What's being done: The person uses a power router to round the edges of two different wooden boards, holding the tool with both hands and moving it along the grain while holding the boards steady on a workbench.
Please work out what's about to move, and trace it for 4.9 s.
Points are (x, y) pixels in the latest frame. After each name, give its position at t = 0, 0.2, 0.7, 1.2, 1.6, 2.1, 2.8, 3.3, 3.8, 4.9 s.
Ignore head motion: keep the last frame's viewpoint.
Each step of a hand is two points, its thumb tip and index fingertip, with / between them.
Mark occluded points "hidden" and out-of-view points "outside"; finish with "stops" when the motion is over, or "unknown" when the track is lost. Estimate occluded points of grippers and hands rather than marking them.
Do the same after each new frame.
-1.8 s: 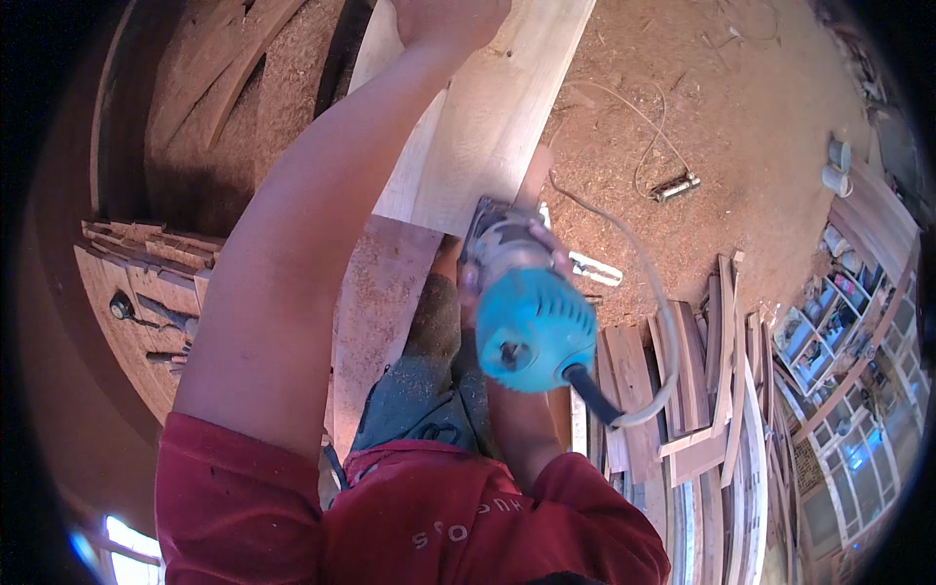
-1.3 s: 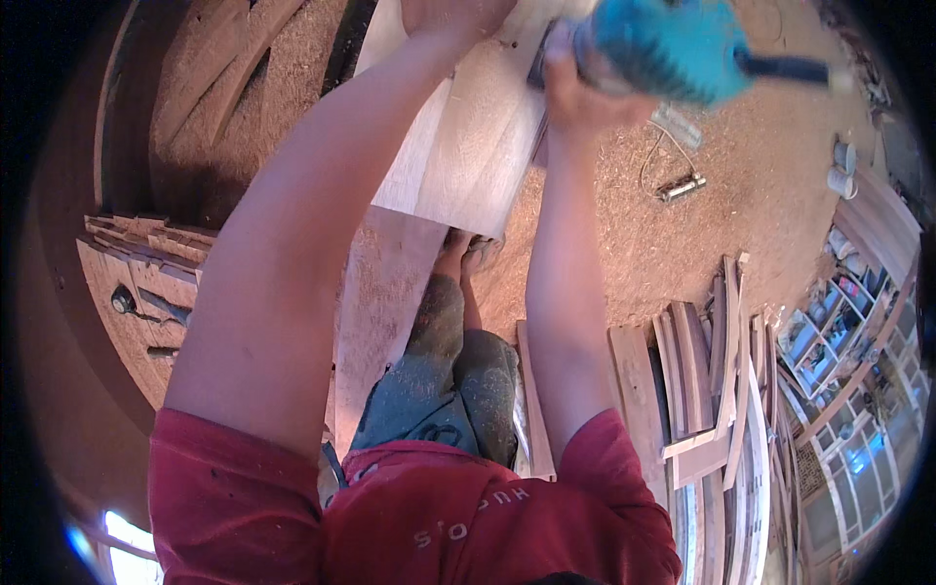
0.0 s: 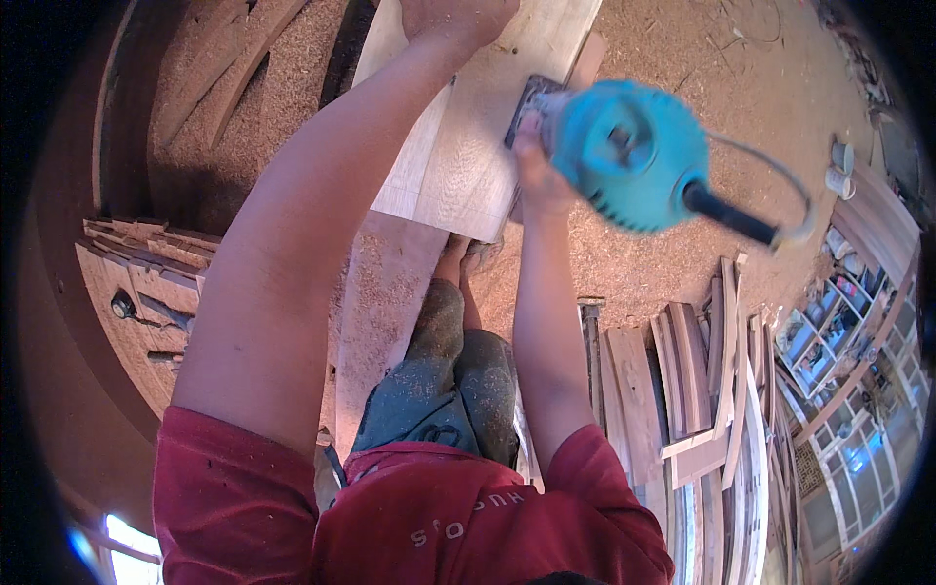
teal power router: (607, 146) (653, 50) (517, 275) (488, 334) (497, 326) (546, 258) (641, 111) outside outside (532, 151)
pale wooden board: (468, 124) (473, 125) (462, 108) (456, 97) (468, 105) (479, 94) (491, 78) (497, 40) (491, 60) (460, 36)
right hand: (540, 125)/(588, 88) (559, 36)/(664, 35) (467, 248)/(540, 212) (479, 304)/(517, 284) (472, 293)/(532, 273) (475, 215)/(580, 188) (539, 69)/(641, 65) outside outside (547, 117)/(585, 98)

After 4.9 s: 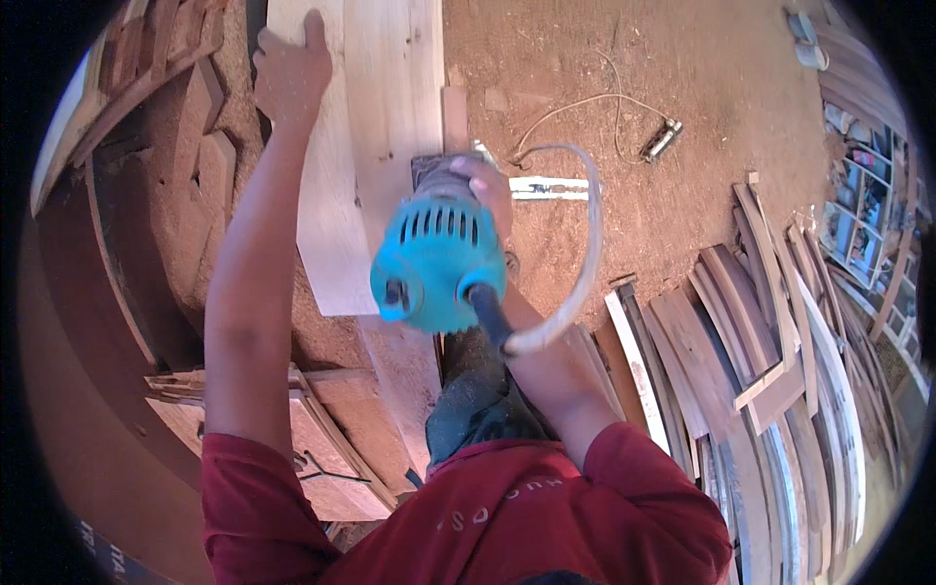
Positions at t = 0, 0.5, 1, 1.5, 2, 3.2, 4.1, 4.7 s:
teal power router: (442, 249) (409, 69) (463, 71) outside outside hidden hidden (779, 232)
pale wooden board: (369, 139) (359, 62) (392, 37) (381, 6) (372, 1) outside (395, 10) (345, 22)
left hand: (314, 18)/(264, 33) (325, 19)/(269, 22) outside outside outside outside outside (483, 34)/outside
right hand: (445, 209)/(467, 177) (417, 55)/(453, 21) (443, 55)/(483, 13) outside outside unknown

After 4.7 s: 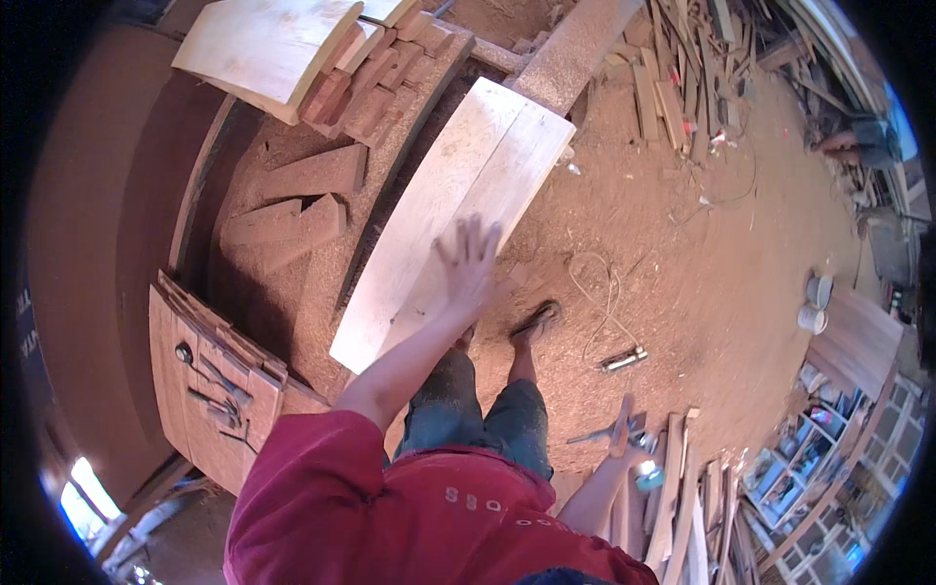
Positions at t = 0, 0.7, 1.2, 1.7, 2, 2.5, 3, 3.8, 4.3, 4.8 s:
teal power router: (641, 459) (705, 405) (722, 339) (705, 279) (687, 266) (692, 277) (700, 295) (697, 289) (716, 288) (783, 310)
pale wooden board: (446, 212) (458, 241) (417, 267) (416, 246) (387, 170) (219, 126) (227, 95) (240, 42) stops
left hand: (511, 270)/(500, 219) (406, 328)/(411, 262) (397, 327)/(385, 281) (383, 322)/(371, 280) (360, 256)/(340, 210) (174, 99)/(173, 103) (173, 51)/(164, 65) (391, 32)/outside (341, 42)/(358, 11) outside
right hand: (662, 437)/(647, 405) (695, 367)/(696, 354) (713, 284)/(708, 294) (679, 226)/(682, 248) (703, 240)/(686, 236) (717, 278)/(690, 233) (719, 288)/(692, 251) (688, 248)/(689, 233) (712, 239)/(706, 229) (780, 276)/(770, 267)

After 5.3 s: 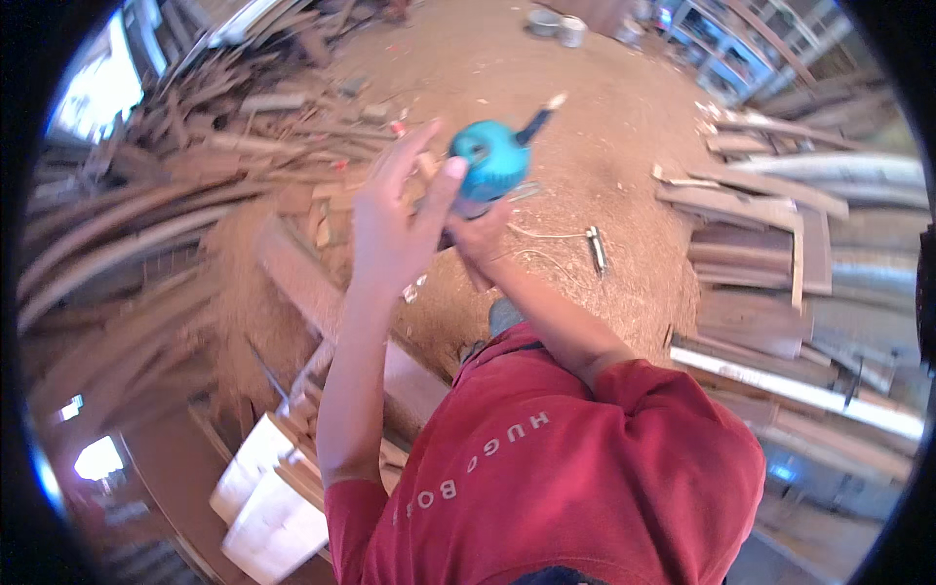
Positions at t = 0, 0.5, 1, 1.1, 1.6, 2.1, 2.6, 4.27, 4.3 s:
teal power router: (484, 165) (529, 144) (739, 227) (742, 288) (651, 427) (629, 393) (652, 302) (718, 289) (719, 277)
reddish-brown board with pale stripe: (739, 256) (739, 256) (739, 256) (739, 256) (739, 256) (739, 256) (739, 256) (724, 226) (722, 225)
left hand: (450, 171)/(431, 137) (535, 113)/(524, 85) (466, 257)/(453, 261) (469, 277)/(456, 281) (572, 188)/(561, 194) (643, 167)/(633, 170) (680, 123)/(678, 126) (761, 218)/(768, 226) (758, 215)/(764, 222)
right hand: (437, 206)/(464, 167) (509, 168)/(540, 137) (746, 228)/(742, 220) (749, 286)/(747, 277) (663, 433)/(661, 424) (628, 399)/(622, 397) (640, 293)/(638, 299) (730, 304)/(710, 295) (731, 296)/(712, 286)

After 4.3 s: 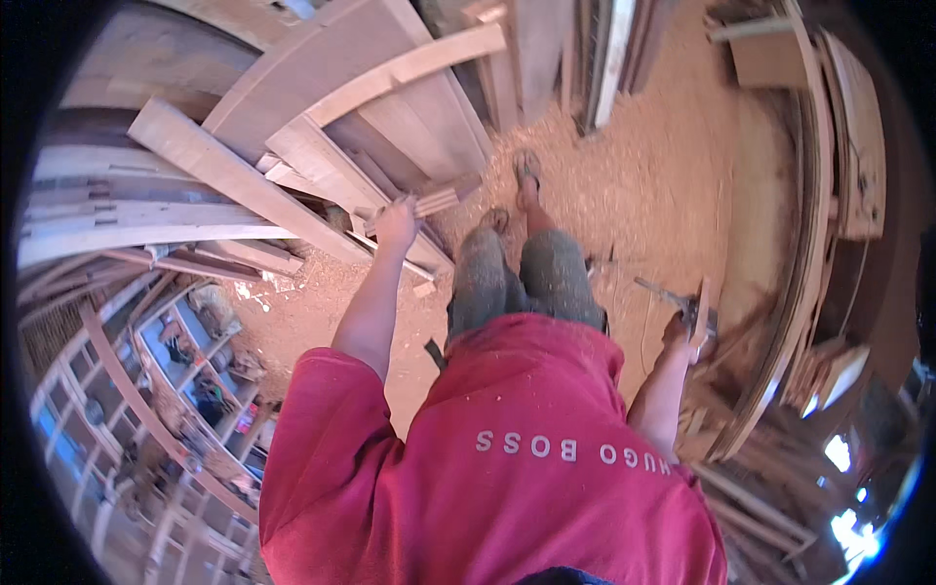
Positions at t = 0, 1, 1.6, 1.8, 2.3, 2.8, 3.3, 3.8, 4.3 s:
teal power router: (698, 322) (623, 411) (665, 394) (665, 388) (635, 407) (623, 385) (642, 388) (666, 366) (670, 347)
reddish-brown board with pale stripe: (431, 202) (489, 220) (703, 247) (749, 253) (783, 260) (800, 338) (841, 433) (874, 397) (860, 282)
left hand: (425, 221)/(417, 198) (472, 249)/(485, 224) (731, 298)/(740, 273) (784, 290)/(791, 270) (812, 261)/(812, 255) (822, 339)/(818, 343) (865, 424)/(864, 427) (893, 395)/(889, 403) (902, 236)/(899, 222)
right hand: (717, 303)/(700, 311) (641, 398)/(626, 408) (661, 412)/(674, 392) (654, 409)/(673, 385) (647, 423)/(645, 402) (636, 407)/(631, 387) (652, 410)/(646, 392) (678, 387)/(670, 371) (676, 360)/(668, 347)

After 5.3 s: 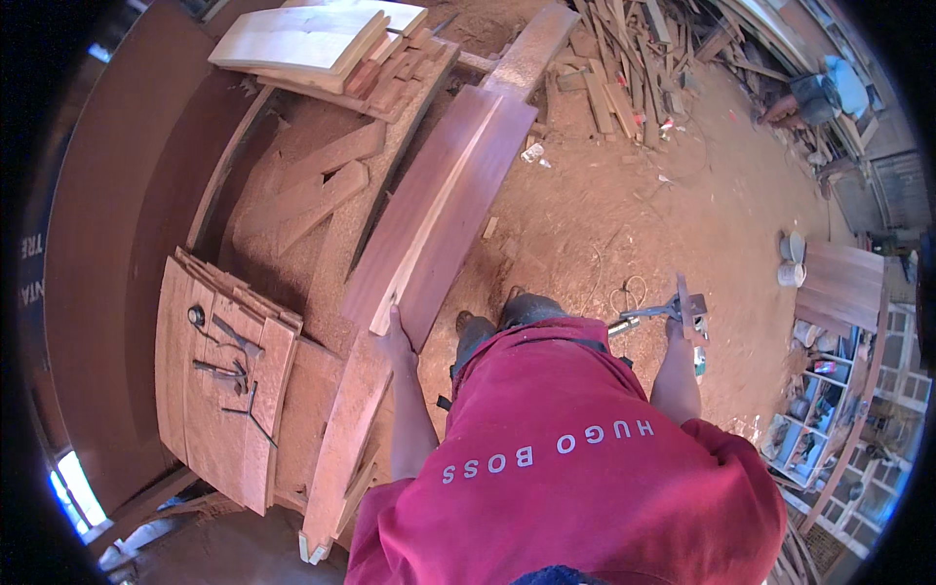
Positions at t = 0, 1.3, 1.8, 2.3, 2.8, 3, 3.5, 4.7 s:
teal power router: (693, 329) (709, 428) (549, 297) (518, 200) (499, 239) (509, 237) (525, 199) (565, 88)
reddish-brown board with pale stripe: (439, 205) (466, 164) (466, 164) (475, 151) (477, 164) (480, 169) (479, 164) (486, 152)
left hand: (394, 308)/(382, 309) (509, 380)/(515, 306) (518, 351)/(518, 285) (470, 134)/(461, 123) (480, 132)/(466, 116) stops
right hand: (686, 283)/(681, 289) (690, 379)/(730, 376) (585, 280)/(563, 254) (483, 203)/(519, 197) (489, 226)/(499, 218) (498, 218)/(511, 215) (499, 184)/(518, 181) (531, 92)/(573, 88)

